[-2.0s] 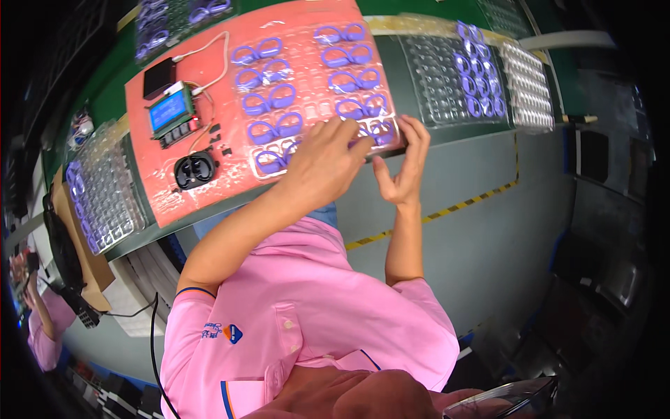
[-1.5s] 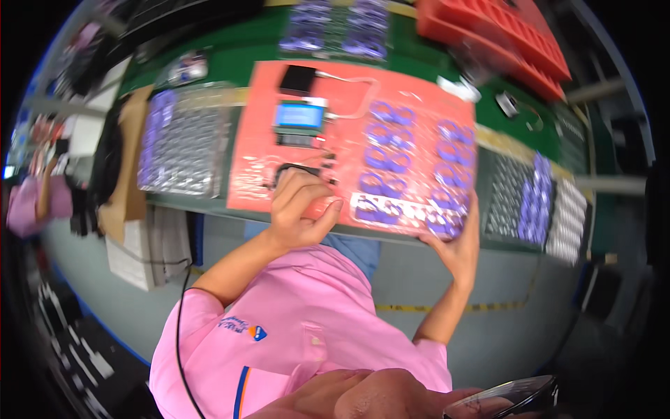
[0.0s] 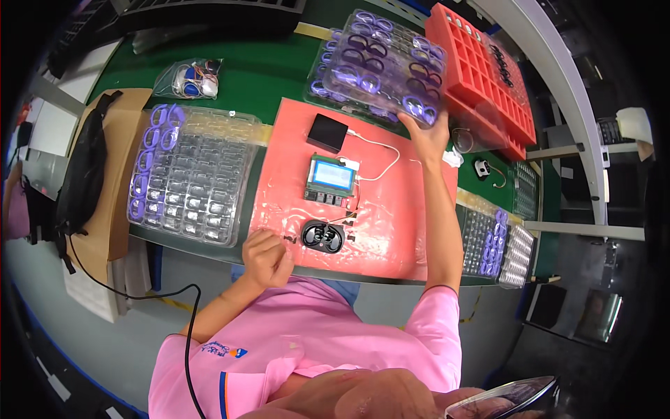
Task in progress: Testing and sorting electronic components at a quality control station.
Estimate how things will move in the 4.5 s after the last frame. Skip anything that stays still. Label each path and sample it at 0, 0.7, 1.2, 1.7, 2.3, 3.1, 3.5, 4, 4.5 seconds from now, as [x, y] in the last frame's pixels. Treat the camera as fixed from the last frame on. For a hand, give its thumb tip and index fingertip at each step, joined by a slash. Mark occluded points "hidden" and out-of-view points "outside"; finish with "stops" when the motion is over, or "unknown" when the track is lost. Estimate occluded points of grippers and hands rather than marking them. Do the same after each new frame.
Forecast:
clear tray filled with purple earbuds: [385, 66] [366, 68] stops
black foam compartment tray: [209, 15] [209, 15] [209, 15] [209, 15] outside outside [301, 4] [296, 0] outside
left hand: [290, 252]/[278, 257] [292, 254]/[282, 258] [297, 255]/[285, 260] [290, 252]/[278, 260] [289, 253]/[276, 260] [287, 252]/[276, 258] [281, 256]/[268, 262] [283, 257]/[266, 264] [290, 256]/[275, 265]
right hand: [398, 113]/[436, 94] [380, 115]/[410, 88] [384, 95]/[417, 67] [257, 32]/[272, 6] outside [372, 8]/[389, 2] [373, 21]/[383, 15] [392, 19]/[403, 15] [376, 20]/[380, 8]

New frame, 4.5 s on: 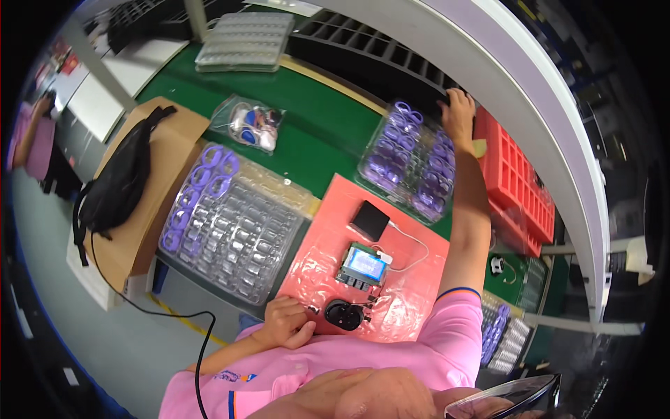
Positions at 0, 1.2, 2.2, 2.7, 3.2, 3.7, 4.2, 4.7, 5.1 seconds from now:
black foam compartment tray: [372, 63] [377, 45] [212, 175] [167, 229] [57, 274] [77, 287] [92, 234] [89, 240] [89, 240]
left hand: [313, 323]/[296, 326] [277, 331]/[260, 341] [104, 317]/[113, 289] [94, 335]/[99, 312] [103, 384]/[96, 370] [117, 334]/[119, 335] [106, 291]/[110, 288] [173, 317]/[182, 324] [236, 327]/[234, 335]
right hand: [441, 104]/[447, 93] [459, 119]/[480, 110] [407, 301]/[415, 307] [366, 339]/[367, 342] [347, 338]/[351, 356] [399, 304]/[381, 316] [409, 219]/[406, 210] [319, 84]/[320, 66] [280, 75]/[275, 59]

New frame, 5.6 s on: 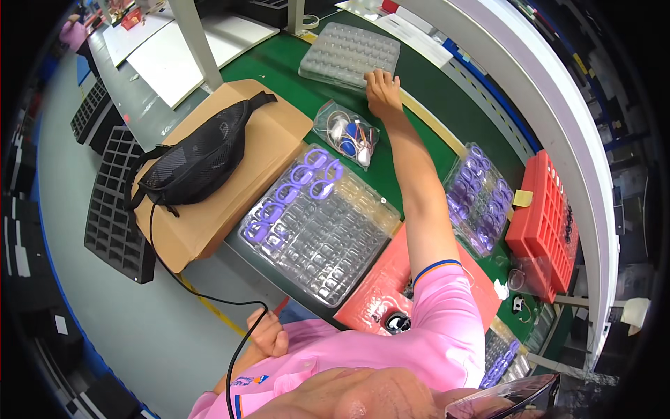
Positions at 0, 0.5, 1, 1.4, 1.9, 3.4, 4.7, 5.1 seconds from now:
clear plastic blister tray: [351, 54] [366, 38] [439, 168] [448, 304] [423, 359] [450, 329] stops
purple ear-hook earbud: [321, 189] [321, 189] [321, 189] [321, 189] [321, 189] [321, 189] [321, 194] [384, 299]
purple ear-hook earbud: hidden hidden hidden hidden hidden hidden [495, 354] [513, 348]
left hand: [286, 331]/[277, 333] [296, 332]/[299, 328] [318, 327]/[320, 324] [372, 347]/[380, 316] [390, 311]/[401, 301] [262, 209]/[260, 212] [297, 183]/[299, 169] [362, 287]/[371, 282]
right hand: [369, 89]/[368, 77] [384, 74]/[402, 65] [458, 222]/[472, 230] [419, 340]/[427, 355] [436, 389]/[452, 367] [440, 365]/[431, 368] [498, 353]/[500, 349] [514, 354]/[515, 353]

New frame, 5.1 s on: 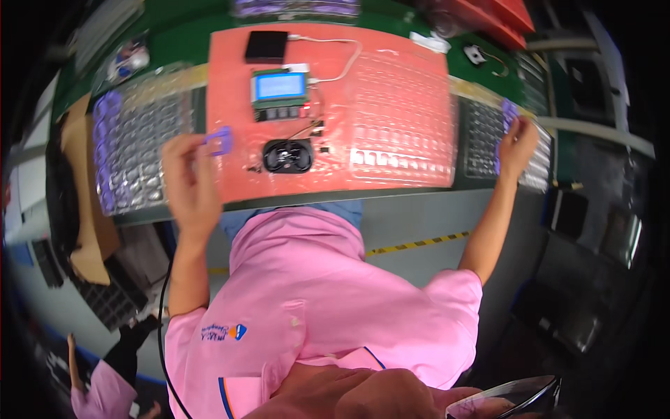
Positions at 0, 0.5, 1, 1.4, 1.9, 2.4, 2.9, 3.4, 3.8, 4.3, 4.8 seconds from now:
purple ear-hook earbud: [218, 141] [276, 153] [283, 154] [284, 159] [284, 161] [284, 160] [285, 161] [275, 150] [343, 76] [370, 78] [370, 74]
purple ear-hook earbud: [510, 111] [302, 154] [297, 152] [298, 156] [298, 157] [298, 157] [308, 159] [397, 81] [391, 72] stops
left hand: [203, 149]/[202, 136] [262, 158]/[263, 147] [280, 166]/[279, 147] [283, 169]/[282, 149] [286, 171]/[283, 149] [287, 171]/[283, 147] [289, 172]/[286, 149] [274, 161]/[275, 142] [336, 83]/[342, 66] [363, 86]/[373, 71] [352, 82]/[356, 67]
right hand: [517, 119]/[518, 117] [315, 153]/[317, 143] [302, 158]/[302, 145] [299, 162]/[300, 148] [301, 162]/[300, 148] [301, 162]/[299, 148] [300, 163]/[305, 149] [394, 90]/[402, 77] [394, 79]/[395, 67] [389, 87]/[390, 75] [422, 85]/[425, 70]

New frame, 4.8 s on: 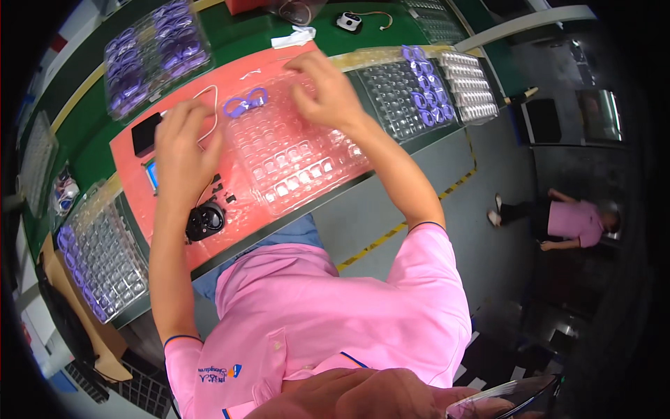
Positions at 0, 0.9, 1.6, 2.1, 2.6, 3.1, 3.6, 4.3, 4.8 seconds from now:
purple ear-hook earbud: [68, 235] [68, 235] [71, 217] [130, 203] [174, 232] [196, 222] [201, 222] stops
purple ear-hook earbud: hidden [436, 94] [362, 78] [240, 151] [219, 188] [220, 211] [216, 214] stops
left hand: [217, 129]/[211, 114] [77, 263]/[74, 265] [69, 225]/[63, 221] [120, 216]/[112, 208] [167, 238]/[162, 228] [189, 224]/[187, 213] [207, 228]/[197, 214] [216, 233]/[200, 216] [212, 227]/[195, 210]
right hand: [291, 86]/[285, 70] [434, 86]/[435, 84] [354, 77]/[358, 70] [249, 142]/[250, 134] [225, 176]/[222, 170] [227, 205]/[224, 195] [220, 214]/[212, 200] [220, 220]/[214, 208] [217, 213]/[211, 201]

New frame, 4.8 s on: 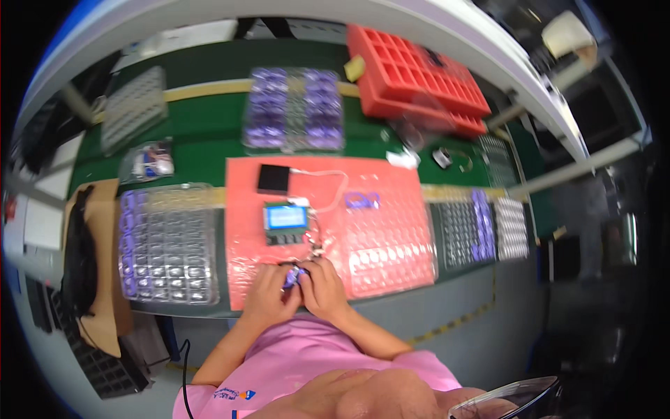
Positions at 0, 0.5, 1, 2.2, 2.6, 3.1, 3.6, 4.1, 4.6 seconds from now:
purple ear-hook earbud: [290, 278] [293, 280] [291, 275] [353, 220] [362, 220] stops
purple ear-hook earbud: [299, 272] [302, 271] [302, 268] [371, 220] stops
purple ear-hook earbud: [130, 287] [130, 287] [130, 287] [130, 287] [130, 287] [130, 287] [130, 287] [133, 284] [145, 274]
purple ear-hook earbud: hidden hidden hidden hidden hidden [481, 244] [485, 249] [466, 219] [381, 233]
left hand: [293, 284]/[288, 264] [300, 287]/[293, 267] [296, 285]/[291, 260] [349, 227]/[355, 212] [355, 237]/[362, 221] [262, 239]/[256, 255] [173, 269]/[177, 291] [127, 285]/[125, 279] [139, 281]/[134, 277]
right hand: [303, 275]/[303, 263] [307, 274]/[306, 263] [301, 270]/[303, 260] [375, 228]/[373, 218] [378, 227]/[378, 217] [480, 235]/[482, 228] [486, 249]/[488, 243] [473, 221]/[475, 214] [394, 235]/[394, 226]

